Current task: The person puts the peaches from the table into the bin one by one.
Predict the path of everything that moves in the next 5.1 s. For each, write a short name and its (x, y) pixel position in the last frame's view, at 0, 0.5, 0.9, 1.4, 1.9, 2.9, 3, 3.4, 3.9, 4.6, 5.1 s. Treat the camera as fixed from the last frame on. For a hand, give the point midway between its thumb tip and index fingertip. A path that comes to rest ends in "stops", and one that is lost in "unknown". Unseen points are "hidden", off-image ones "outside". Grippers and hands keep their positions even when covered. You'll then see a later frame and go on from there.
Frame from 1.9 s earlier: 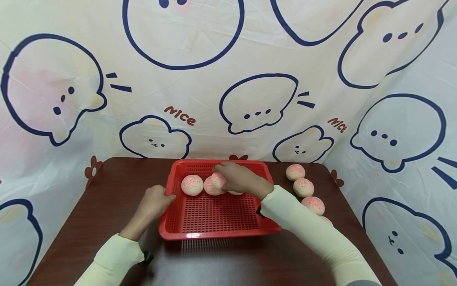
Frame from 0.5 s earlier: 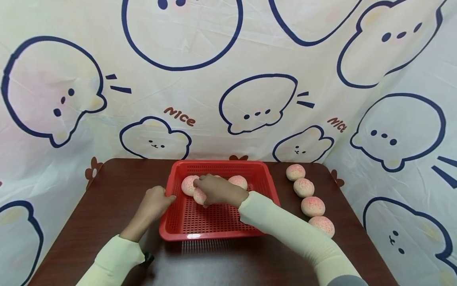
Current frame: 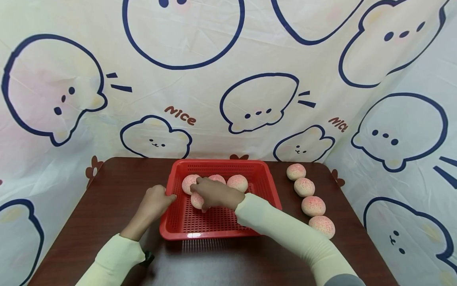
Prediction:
right hand: (191, 202) (192, 205) (192, 206) (192, 206) (193, 203) (233, 156) (239, 153) (256, 149) (274, 150) (283, 162) (285, 173)

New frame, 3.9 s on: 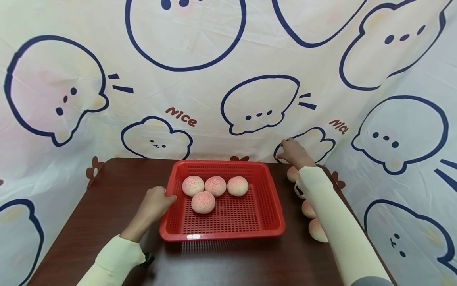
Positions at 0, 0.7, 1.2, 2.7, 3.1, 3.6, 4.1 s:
pink and cream peach: (295, 174) (295, 174) (295, 173) (287, 164) (280, 161) (275, 159) (273, 158)
right hand: (274, 152) (283, 163) (286, 174) (278, 164) (271, 160) (266, 157) (264, 156)

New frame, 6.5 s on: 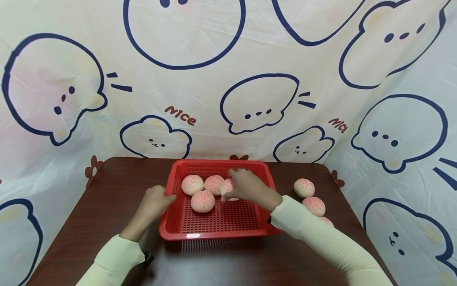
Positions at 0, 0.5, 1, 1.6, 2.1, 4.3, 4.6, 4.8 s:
pink and cream peach: (229, 190) (227, 193) (227, 197) stops
right hand: (220, 189) (217, 191) (216, 194) (215, 198) (215, 201) unknown

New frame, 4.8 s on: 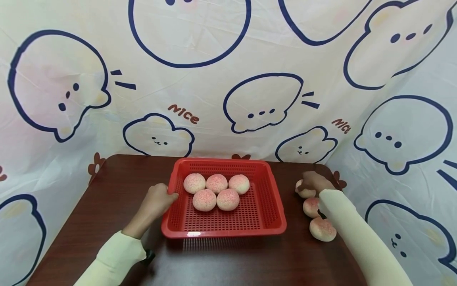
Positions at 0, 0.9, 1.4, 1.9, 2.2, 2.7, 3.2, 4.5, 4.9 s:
pink and cream peach: (306, 189) (306, 189) (305, 184) (299, 175) (297, 171) (291, 167) (277, 167) (231, 183) (211, 196)
right hand: (299, 190) (296, 190) (295, 183) (289, 174) (287, 172) (280, 167) (267, 167) (216, 186) (196, 196)

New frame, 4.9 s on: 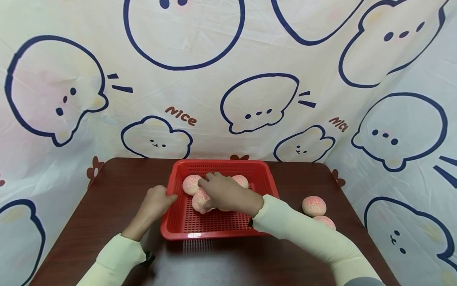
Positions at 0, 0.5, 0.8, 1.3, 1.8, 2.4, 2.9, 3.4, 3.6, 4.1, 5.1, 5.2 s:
pink and cream peach: (209, 197) (196, 208) (190, 213) (186, 221) (185, 223) (187, 224) (187, 223) stops
right hand: (195, 198) (186, 209) (181, 215) (178, 218) (178, 222) (180, 225) (180, 220) (208, 184) (236, 171) (283, 178) (300, 204) (301, 203)

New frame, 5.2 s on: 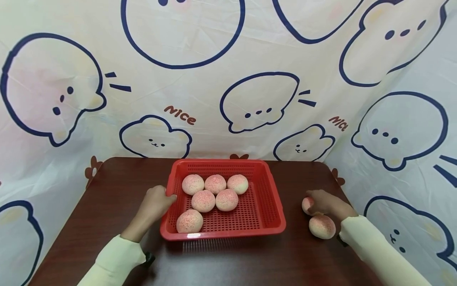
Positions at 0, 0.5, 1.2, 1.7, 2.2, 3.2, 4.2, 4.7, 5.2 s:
pink and cream peach: (312, 206) (312, 205) (307, 191) (297, 185) (285, 180) (254, 196) (220, 211) (214, 218) (213, 221)
right hand: (301, 203) (302, 200) (297, 184) (285, 184) (272, 179) (242, 194) (207, 210) (203, 217) (201, 220)

